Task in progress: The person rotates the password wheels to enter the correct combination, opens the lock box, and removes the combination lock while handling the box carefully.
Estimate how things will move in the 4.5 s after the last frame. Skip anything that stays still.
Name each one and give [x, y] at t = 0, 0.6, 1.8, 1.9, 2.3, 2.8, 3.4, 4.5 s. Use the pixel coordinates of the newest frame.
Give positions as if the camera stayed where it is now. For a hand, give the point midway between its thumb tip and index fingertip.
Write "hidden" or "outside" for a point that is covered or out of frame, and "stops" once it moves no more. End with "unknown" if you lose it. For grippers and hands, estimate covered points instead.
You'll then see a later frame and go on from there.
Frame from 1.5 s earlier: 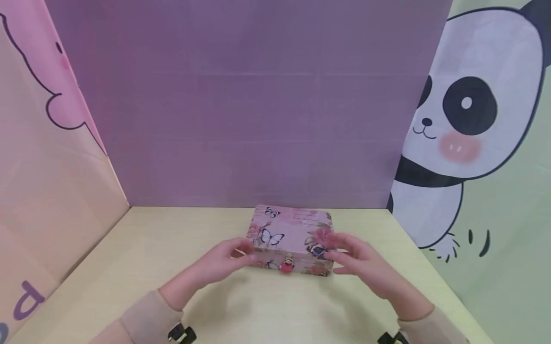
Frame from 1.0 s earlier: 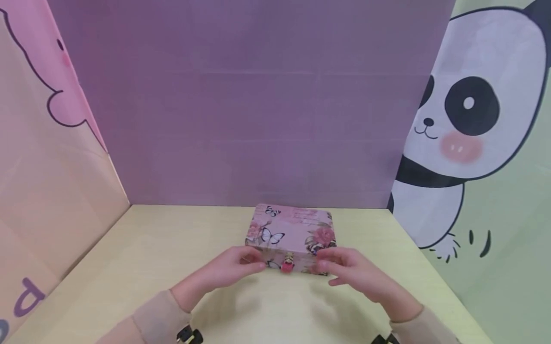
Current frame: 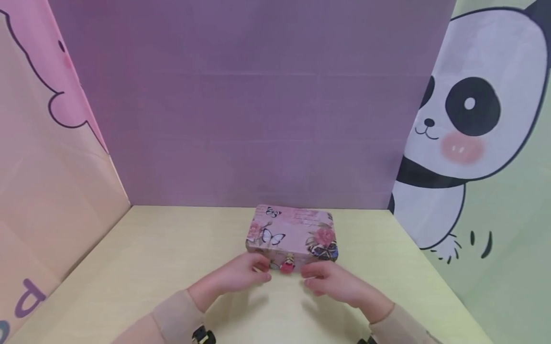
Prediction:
left hand: [272, 271] [277, 272] [284, 271] [284, 272] [284, 273] [287, 274] stops
right hand: [304, 277] [301, 276] [295, 276] stops

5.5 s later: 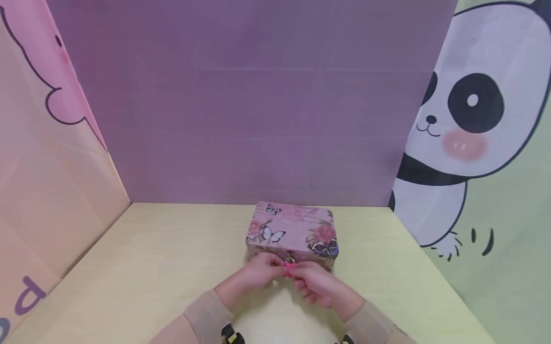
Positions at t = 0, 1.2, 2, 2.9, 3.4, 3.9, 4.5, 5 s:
right hand: [287, 271] [286, 272] [287, 272] [298, 266] [291, 269] [287, 271] stops

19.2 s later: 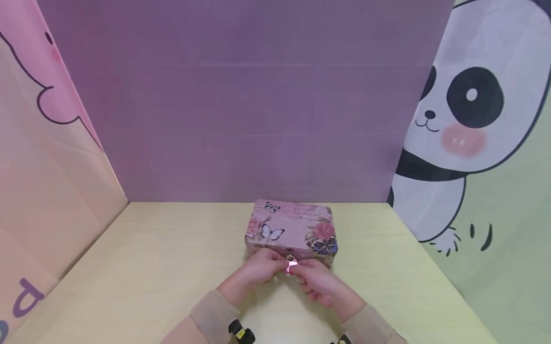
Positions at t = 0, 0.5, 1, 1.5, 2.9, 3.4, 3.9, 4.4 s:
right hand: [289, 271] [288, 270] [289, 270] [300, 270] [291, 271] stops

